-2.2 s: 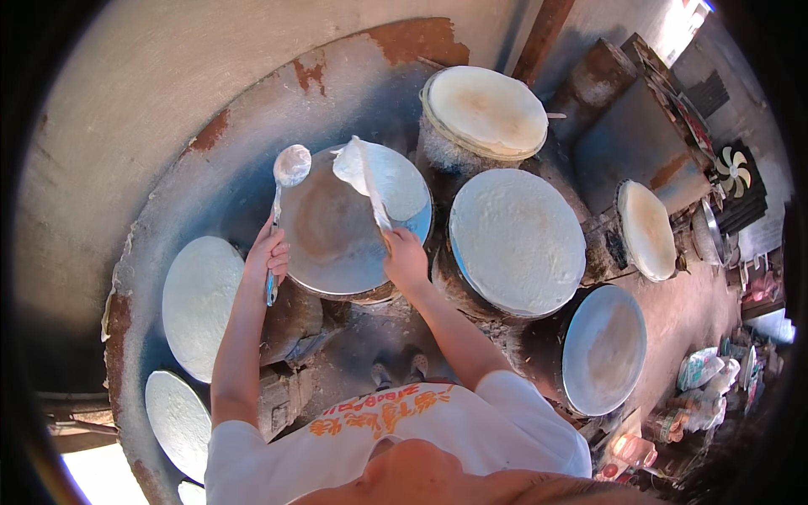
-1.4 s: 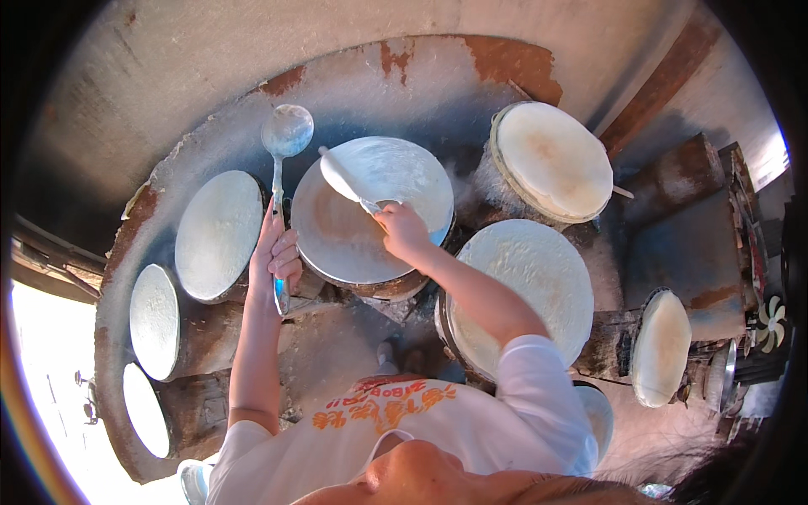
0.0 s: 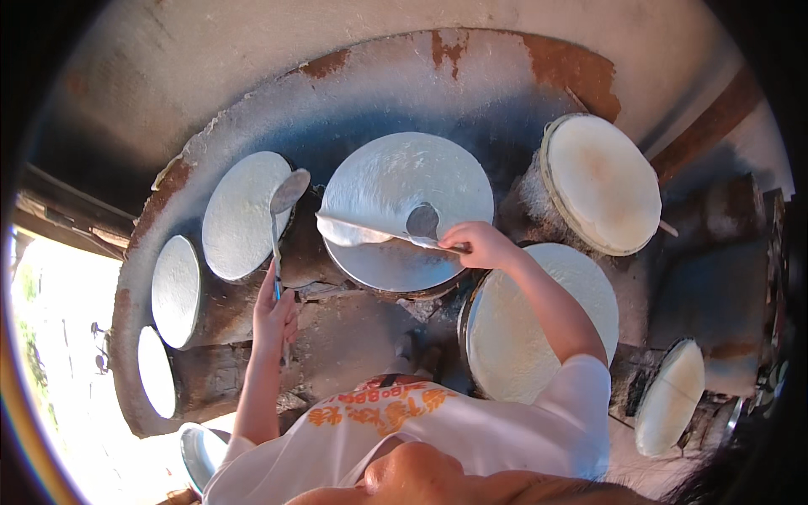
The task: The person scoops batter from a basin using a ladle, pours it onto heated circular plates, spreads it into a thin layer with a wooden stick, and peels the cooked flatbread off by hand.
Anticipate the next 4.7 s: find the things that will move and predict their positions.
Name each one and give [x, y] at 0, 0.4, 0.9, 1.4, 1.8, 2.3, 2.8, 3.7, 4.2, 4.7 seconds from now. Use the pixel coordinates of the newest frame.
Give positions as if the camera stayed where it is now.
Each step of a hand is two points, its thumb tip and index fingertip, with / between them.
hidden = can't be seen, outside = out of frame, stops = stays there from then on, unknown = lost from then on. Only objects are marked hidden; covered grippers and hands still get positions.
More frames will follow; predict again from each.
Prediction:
metal ladle: [275, 234] [298, 274] [310, 279] [185, 269] [188, 262] [237, 257] [330, 234] [354, 205] [364, 245] [274, 328]
flat wooden spreading stick: [389, 234] [433, 236] [400, 262] [335, 253] [396, 284] [435, 283] [463, 250] [468, 235] [412, 294] [384, 287]
left hand: [291, 293]/[278, 264] [307, 326]/[296, 297] [316, 328]/[310, 290] [200, 337]/[197, 293] [203, 329]/[197, 286] [243, 331]/[241, 284] [320, 306]/[323, 256] [348, 211]/[335, 220] [368, 249]/[359, 258] [260, 328]/[254, 360]
right hand: [460, 246]/[443, 238] [491, 262]/[474, 248] [458, 305]/[446, 293] [328, 276]/[331, 273] [378, 301]/[391, 292] [434, 314]/[441, 297] [459, 299]/[470, 285] [467, 289]/[475, 276] [408, 330]/[413, 316] [395, 330]/[404, 315]

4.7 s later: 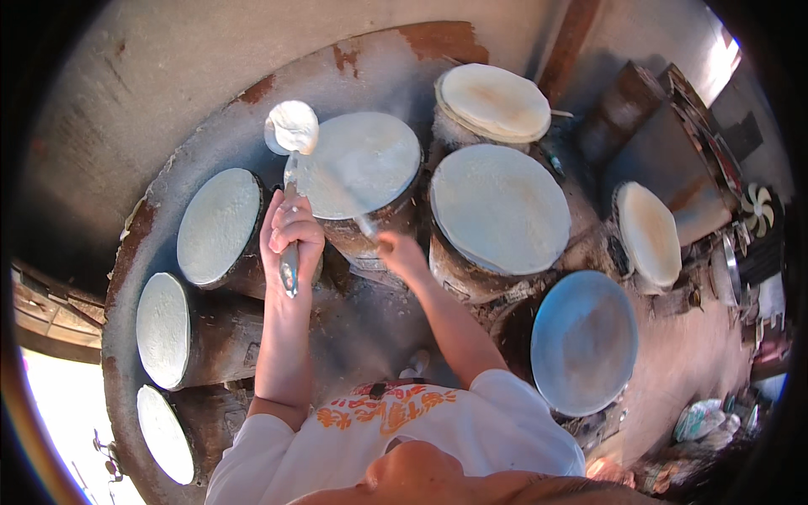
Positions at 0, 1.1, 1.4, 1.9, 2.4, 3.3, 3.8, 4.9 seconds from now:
metal ladle: [292, 177] [627, 352] [624, 329] [603, 310] [593, 302] [608, 311] [575, 302] [592, 326]
flat wooden spreading stick: [357, 217] [619, 385] [618, 382] [611, 363] [617, 326] [611, 322] [581, 340] [558, 390]
left hand: [277, 190]/[275, 215] [620, 361]/[624, 350] [608, 346]/[618, 329] [575, 329]/[592, 313] [576, 333]/[585, 306] [582, 364]/[587, 332] [557, 358]/[554, 321] [564, 378]/[569, 337]
right hand: [379, 250]/[382, 238] [572, 412]/[591, 410] [574, 413]/[590, 405] [566, 399]/[579, 390] [588, 371]/[594, 358] [604, 372]/[606, 358] [590, 387]/[588, 378] [561, 444]/[563, 432]

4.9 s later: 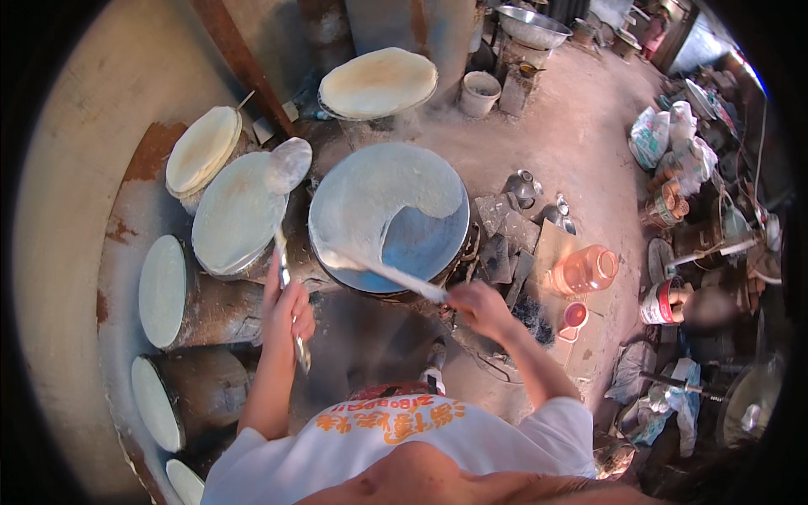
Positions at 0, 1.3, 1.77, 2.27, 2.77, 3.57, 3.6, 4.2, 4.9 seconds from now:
metal ladle: [279, 227] [202, 250] [268, 238] [318, 212] [391, 224] [353, 230] [354, 231] [376, 267] outside
flat wooden spreading stick: [398, 276] [399, 305] [425, 308] [459, 283] [461, 216] [429, 256] [428, 260] [439, 224] [280, 458]
left hand: [298, 284]/[281, 252] [238, 335]/[216, 292] [302, 316]/[276, 274] [346, 300]/[319, 257] [388, 275]/[381, 236] [352, 243]/[354, 233] [353, 243]/[355, 233] [364, 286]/[363, 306] outside
right hand: [467, 310]/[451, 300] [398, 351]/[403, 336] [436, 346]/[434, 334] [473, 312]/[468, 299] [474, 265]/[473, 252] [470, 306]/[465, 290] [468, 311]/[464, 295] [462, 297]/[460, 283] [322, 432]/[304, 428]

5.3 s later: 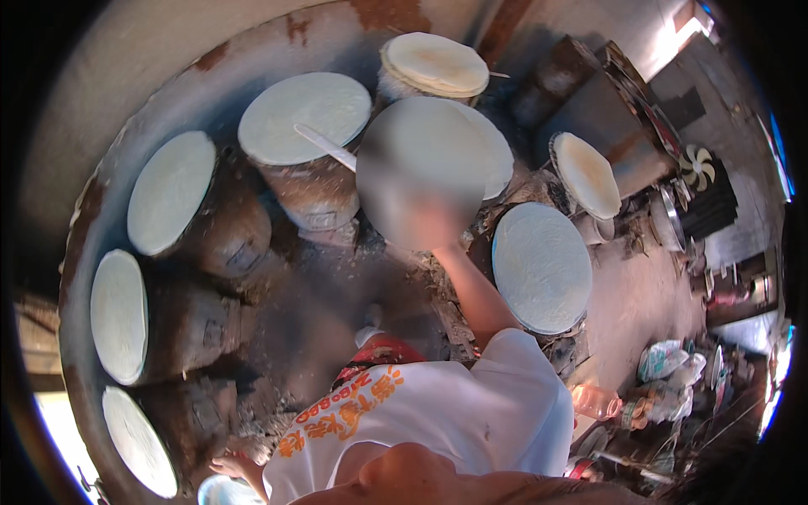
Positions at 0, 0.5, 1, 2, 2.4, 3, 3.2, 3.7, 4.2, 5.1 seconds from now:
flat wooden spreading stick: [338, 151] [388, 146] [433, 100] [652, 201] [624, 192] [212, 371] [174, 385] [150, 381] [103, 367] [89, 290]
thin round flatbread: [448, 149] [448, 149] [461, 121] [598, 175] [569, 166] stops
thin round flatbread: [139, 441] [139, 441] [139, 441] [139, 441] [139, 441] [139, 441] [139, 441] [128, 452] [100, 452] [122, 431]
left hand: [214, 458]/[216, 454] [318, 199]/[320, 177] [430, 117]/[425, 109] [631, 151]/[640, 148] [448, 130]/[449, 123] [222, 443]/[212, 436] [175, 452]/[163, 452] [146, 440]/[147, 444] [110, 478]/[112, 482] [159, 428]/[150, 427]
right hand: [419, 212]/[420, 205] [456, 180]/[458, 176] [485, 134]/[486, 131] [614, 205]/[617, 210] [587, 206]/[589, 211] [269, 349]/[252, 338] [209, 364]/[194, 358] [171, 347]/[161, 345] [131, 348]/[126, 343] [121, 297]/[128, 290]

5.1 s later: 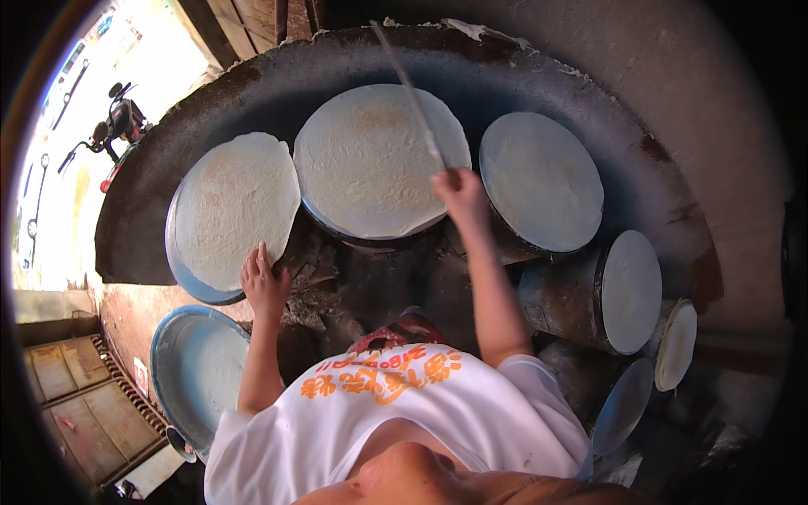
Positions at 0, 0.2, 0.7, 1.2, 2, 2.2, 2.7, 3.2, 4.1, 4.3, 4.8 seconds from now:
flat wooden spreading stick: [414, 104] [492, 155] [511, 217] [490, 260] [520, 236] [516, 205] [422, 64] [299, 156] [294, 252] [624, 207] [685, 494]
thin round flatbread: [235, 211] [232, 202] [334, 112] [395, 154] [394, 133] [389, 129] [391, 157] [354, 168] [371, 256] [520, 338] [661, 468]
thin round flatbread: [381, 160] [381, 160] [381, 160] [387, 161] [398, 161] [394, 149] [370, 165] [345, 184] [341, 235] [464, 286] [662, 471]
left hand: [275, 265]/[267, 251] [247, 248]/[241, 238] [347, 153]/[346, 149] [372, 236]/[379, 214] [370, 181]/[366, 178] [360, 184]/[356, 183] [373, 228]/[369, 207] [301, 116]/[289, 88] [249, 259]/[243, 246] [455, 299]/[507, 283] [690, 464]/[696, 466]
right hand: [436, 177]/[445, 182] [507, 227]/[513, 215] [538, 276]/[546, 258] [537, 305]/[537, 286] [557, 302]/[560, 284] [548, 274]/[551, 260] [442, 119]/[456, 117] [396, 152]/[398, 143] [455, 265]/[462, 256] [573, 322]/[583, 316] [644, 502]/[644, 504]

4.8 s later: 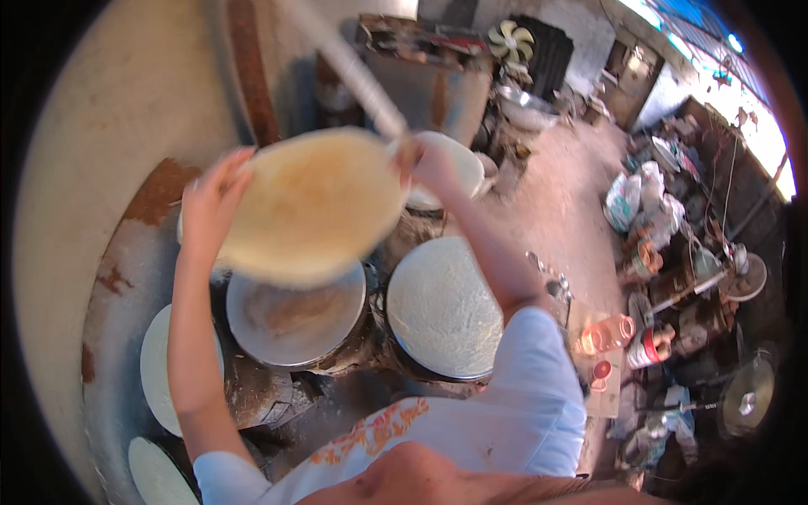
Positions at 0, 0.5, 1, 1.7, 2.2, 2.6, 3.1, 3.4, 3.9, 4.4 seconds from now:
flat wooden spreading stick: [353, 76] [494, 148] [416, 340] hidden hidden outside outside outside hidden hidden
thin round flatbread: [309, 206] [436, 170] [417, 173] hidden hidden hidden hidden hidden hidden hidden
left hand: [248, 175]/[247, 151] [403, 202]/[408, 196] [292, 388]/[283, 374] outside outside outside outside outside unknown
right hand: [396, 166]/[400, 160] [480, 197]/[478, 191] [461, 203]/[456, 195] unknown

